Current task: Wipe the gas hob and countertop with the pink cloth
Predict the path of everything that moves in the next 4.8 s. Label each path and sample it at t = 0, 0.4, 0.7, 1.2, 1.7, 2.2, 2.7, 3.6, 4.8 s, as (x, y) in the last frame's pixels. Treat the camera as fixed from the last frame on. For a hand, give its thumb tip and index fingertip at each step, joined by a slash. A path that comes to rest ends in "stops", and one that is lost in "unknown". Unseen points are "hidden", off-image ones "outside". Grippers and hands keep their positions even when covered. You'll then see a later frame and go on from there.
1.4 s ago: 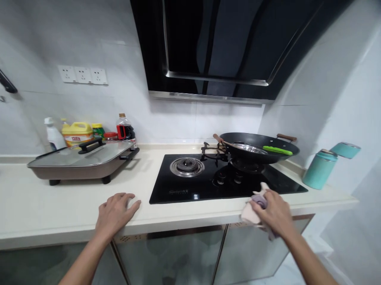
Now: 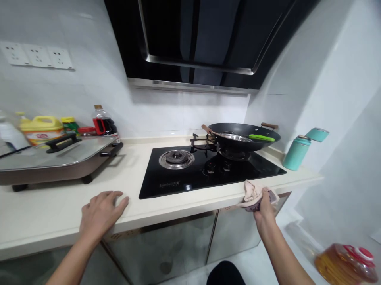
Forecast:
pink cloth: hidden hidden (151, 235) (176, 200) (184, 185) (198, 166) (214, 157) (211, 162) (199, 176)

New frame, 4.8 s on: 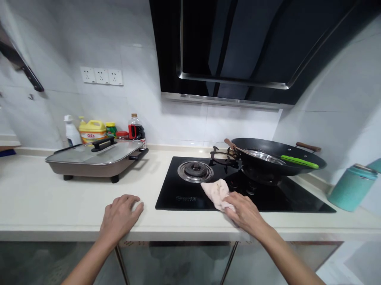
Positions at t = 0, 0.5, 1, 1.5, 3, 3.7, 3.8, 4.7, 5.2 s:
pink cloth: (218, 194) (267, 191) (245, 177) (270, 197) hidden (218, 171) (216, 173) (150, 207) (212, 201)
right hand: (226, 208)/(224, 206) (276, 194)/(275, 191) (245, 176)/(243, 175) (270, 195)/(263, 191) unknown

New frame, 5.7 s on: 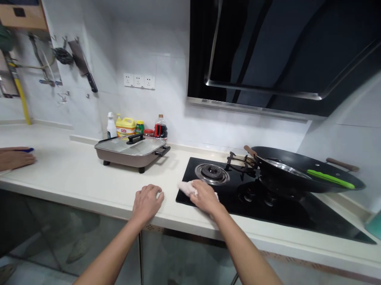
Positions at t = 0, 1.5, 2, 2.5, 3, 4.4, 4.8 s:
pink cloth: (190, 189) (172, 209) (206, 213) (314, 227) (290, 218) (324, 235) (203, 216)
left hand: (160, 193)/(161, 194) (155, 190)/(159, 190) (157, 186)/(156, 190) (160, 187)/(158, 191) (161, 187)/(158, 191) (163, 189)/(160, 193) (162, 191)/(162, 193)
right hand: (193, 195)/(192, 189) (164, 210)/(168, 202) (202, 219)/(204, 207) (316, 226)/(319, 224) (291, 218)/(293, 211) (325, 235)/(330, 241) (198, 217)/(205, 212)

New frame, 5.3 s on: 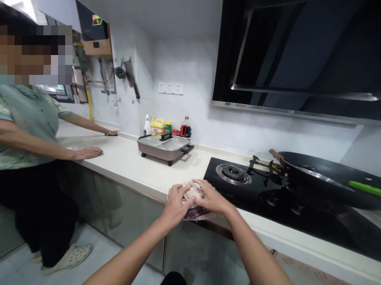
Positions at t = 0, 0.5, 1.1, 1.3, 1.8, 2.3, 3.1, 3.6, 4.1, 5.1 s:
pink cloth: (193, 198) (194, 196) (202, 179) (205, 174) (214, 158) (245, 168) (212, 162) (208, 184) (212, 168) (216, 176)
left hand: (191, 197)/(190, 188) (196, 196)/(197, 180) (212, 180)/(206, 172) (213, 173)/(208, 168) (216, 153)/(216, 152) (252, 173)/(249, 168) (216, 162)/(213, 159) (211, 188)/(212, 180) (216, 169)/(214, 165) (222, 177)/(220, 173)
right hand: (194, 200)/(191, 182) (233, 195)/(232, 193) (222, 192)/(223, 191) (221, 194)/(222, 192) (220, 195)/(221, 188) (221, 195)/(220, 187) (223, 193)/(222, 189) stops

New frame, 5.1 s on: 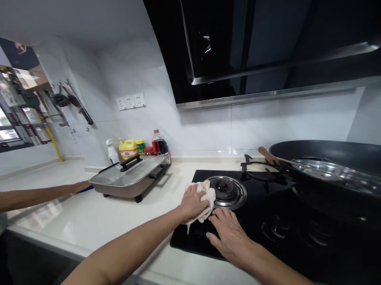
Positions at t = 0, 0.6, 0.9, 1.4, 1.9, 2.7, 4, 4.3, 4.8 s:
pink cloth: (202, 200) (205, 176) (217, 169) (241, 178) (253, 203) (251, 210) (199, 187) (198, 203) (210, 216)
left hand: (208, 202)/(207, 195) (208, 174)/(205, 169) (217, 173)/(214, 162) (243, 181)/(242, 175) (253, 211)/(251, 201) (271, 220)/(257, 195) (203, 182)/(204, 177) (206, 198)/(205, 192) (221, 214)/(219, 201)
right hand: (210, 233)/(207, 225) (205, 232)/(209, 225) (205, 232)/(209, 224) (205, 232)/(208, 221) (205, 234)/(204, 213) (205, 246)/(199, 220) (199, 267)/(210, 268) (197, 271)/(210, 272) (221, 263)/(222, 268)

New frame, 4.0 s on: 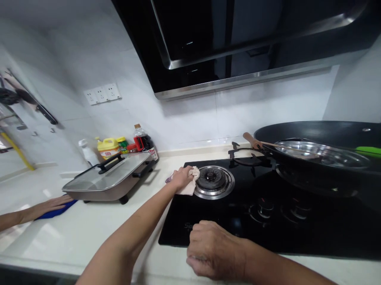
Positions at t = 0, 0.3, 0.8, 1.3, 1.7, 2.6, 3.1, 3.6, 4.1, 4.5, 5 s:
pink cloth: (188, 181) (187, 198) (199, 209) (238, 227) (206, 217) (210, 204) (209, 220) (241, 223) (180, 223) (224, 213) (249, 238)
left hand: (191, 176)/(192, 170) (195, 192)/(194, 185) (209, 206)/(208, 193) (267, 238)/(256, 211) (224, 217)/(217, 200) (201, 178)/(198, 175) (194, 196)/(186, 183) (252, 231)/(242, 210) (176, 225)/(177, 209) (221, 217)/(223, 205) (246, 245)/(256, 228)
right hand: (188, 264)/(200, 263) (186, 269)/(199, 267) (209, 258)/(210, 262) (279, 241)/(277, 240) (283, 242)/(279, 243) (286, 237)/(281, 243) (286, 235)/(280, 240) (285, 237)/(281, 241) (290, 238)/(284, 238) (291, 237)/(285, 241) (294, 234)/(288, 239)

